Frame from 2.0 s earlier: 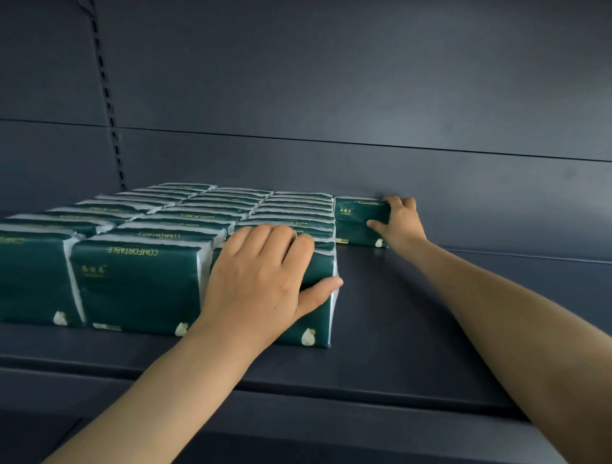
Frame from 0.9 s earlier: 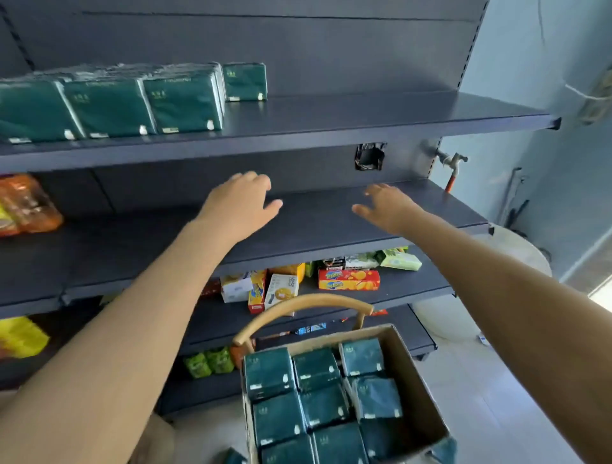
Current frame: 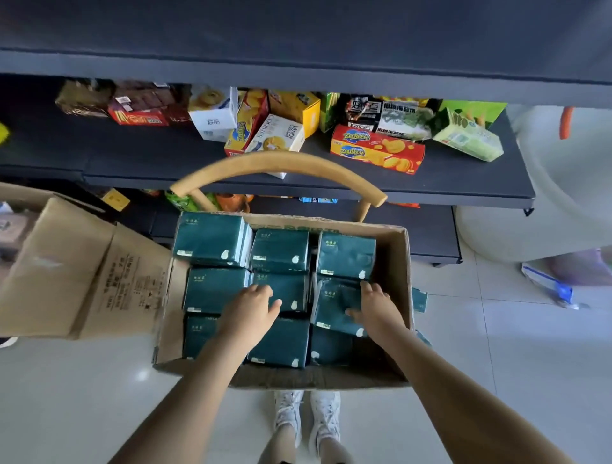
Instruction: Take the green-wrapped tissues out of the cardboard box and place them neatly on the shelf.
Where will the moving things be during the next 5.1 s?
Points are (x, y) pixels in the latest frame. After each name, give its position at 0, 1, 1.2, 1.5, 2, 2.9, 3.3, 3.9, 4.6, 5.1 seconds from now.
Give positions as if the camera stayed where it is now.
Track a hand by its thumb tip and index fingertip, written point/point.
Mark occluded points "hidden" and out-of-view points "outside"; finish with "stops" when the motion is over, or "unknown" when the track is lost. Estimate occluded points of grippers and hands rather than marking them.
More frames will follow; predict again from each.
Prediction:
green tissue pack: (339, 306) (351, 302) (357, 292) (376, 237) hidden hidden hidden hidden hidden hidden
green tissue pack: (280, 250) (281, 250) (282, 258) (249, 210) hidden hidden hidden hidden hidden hidden
left hand: (279, 293)/(271, 288) (277, 251)/(276, 265) (278, 259)/(273, 272) (248, 231)/(224, 212) unknown
right hand: (346, 308)/(363, 280) (357, 292)/(365, 293) (364, 281)/(370, 276) (383, 220)/(394, 213) unknown

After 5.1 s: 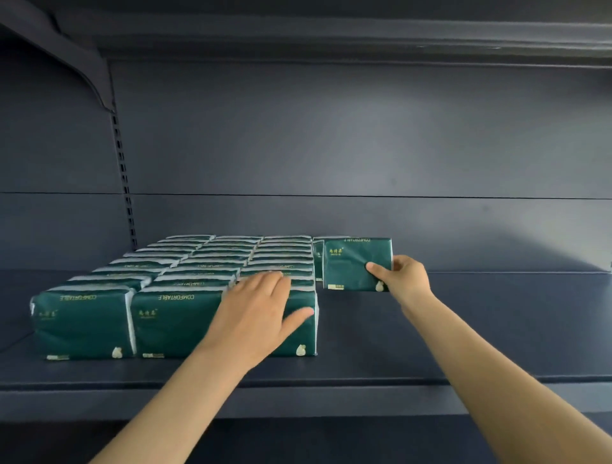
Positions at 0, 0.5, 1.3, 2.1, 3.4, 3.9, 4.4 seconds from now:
green tissue pack: (357, 264) (342, 265) stops
left hand: (312, 293)/(281, 291) (309, 305)/(276, 284) (308, 291)/(283, 262) outside outside outside outside
right hand: (369, 262)/(375, 266) (347, 266)/(356, 267) (386, 297)/(408, 291) outside outside outside outside

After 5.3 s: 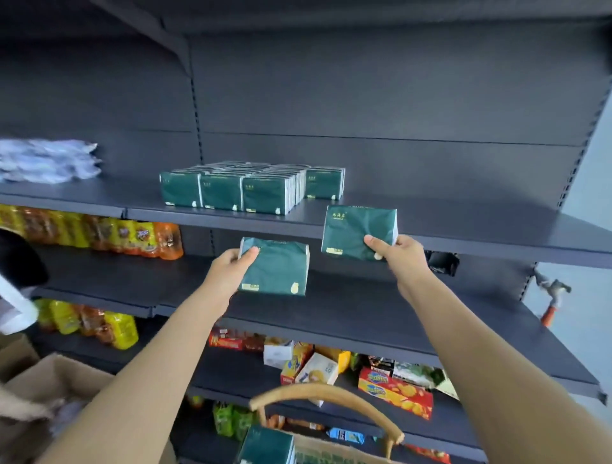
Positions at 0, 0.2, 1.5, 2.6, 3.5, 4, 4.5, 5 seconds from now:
green tissue pack: (359, 232) (334, 202) (324, 187) (315, 169) (315, 169) hidden hidden hidden
green tissue pack: (274, 267) (255, 227) (263, 198) (308, 184) (318, 187) stops
left hand: (257, 244)/(254, 255) (243, 205)/(241, 218) (253, 190)/(255, 191) (273, 179)/(273, 176) (287, 191)/(274, 192) (282, 175)/(272, 165) (289, 210)/(276, 210) (330, 360)/(317, 343)
right hand: (364, 236)/(375, 246) (345, 208)/(356, 216) (325, 192)/(337, 193) (314, 185)/(327, 181) (323, 187)/(338, 185) (327, 178)/(346, 183) (363, 221)/(388, 209) (410, 382)/(419, 351)

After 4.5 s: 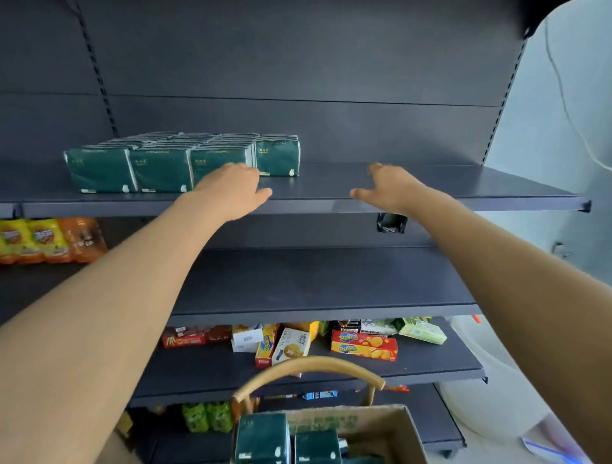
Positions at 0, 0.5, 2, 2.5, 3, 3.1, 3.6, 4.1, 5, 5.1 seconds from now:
green tissue pack: hidden outside outside outside (394, 446) (396, 417) (407, 280) (300, 177) (271, 158) (272, 158)
green tissue pack: hidden outside outside outside outside (319, 447) (285, 313) (229, 208) (238, 194) (241, 194)
left hand: (269, 184)/(249, 186) (340, 339)/(319, 324) outside outside outside/(301, 453) (316, 436)/(291, 427) (276, 297)/(263, 289) (210, 186)/(198, 179) (220, 179)/(212, 168) (223, 179)/(215, 168)
right hand: (351, 189)/(371, 174) (413, 340)/(411, 309) outside outside (390, 451)/(395, 441) (388, 420)/(392, 410) (385, 274)/(387, 258) (302, 180)/(308, 171) (277, 161)/(281, 137) (277, 161)/(280, 138)

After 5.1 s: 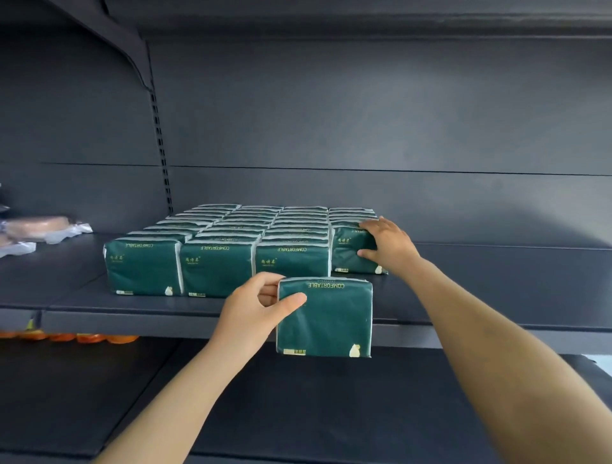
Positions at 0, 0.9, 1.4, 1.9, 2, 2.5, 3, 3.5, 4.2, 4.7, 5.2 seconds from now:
green tissue pack: (356, 250) (378, 237) (378, 237) hidden hidden hidden hidden hidden hidden hidden hidden
green tissue pack: (324, 317) (383, 312) (374, 256) (358, 255) stops
left hand: (302, 297)/(292, 281) (351, 291)/(342, 269) (327, 279)/(303, 253) (324, 276)/(300, 257) (330, 270)/(307, 248) (328, 257)/(313, 236) (417, 453)/(387, 411) outside outside outside outside
right hand: (357, 250)/(360, 220) (392, 308)/(414, 287) (381, 251)/(396, 239) (363, 250)/(375, 243) (362, 250)/(375, 242) (412, 275)/(437, 250) outside/(539, 418) outside outside outside outside

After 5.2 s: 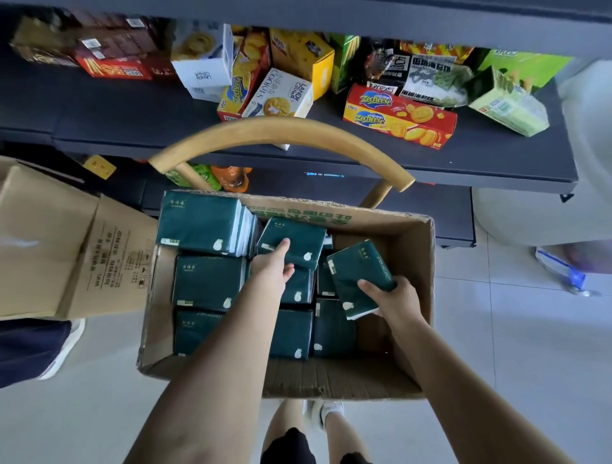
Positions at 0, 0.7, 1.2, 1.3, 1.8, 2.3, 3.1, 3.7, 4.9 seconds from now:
green tissue pack: (361, 278) outside hidden hidden hidden hidden hidden hidden hidden
green tissue pack: (292, 243) (177, 46) hidden hidden hidden hidden hidden hidden hidden
left hand: (290, 239)/(284, 253) (123, 77)/(33, 26) unknown
right hand: (358, 281)/(378, 280) (530, 24)/outside unknown

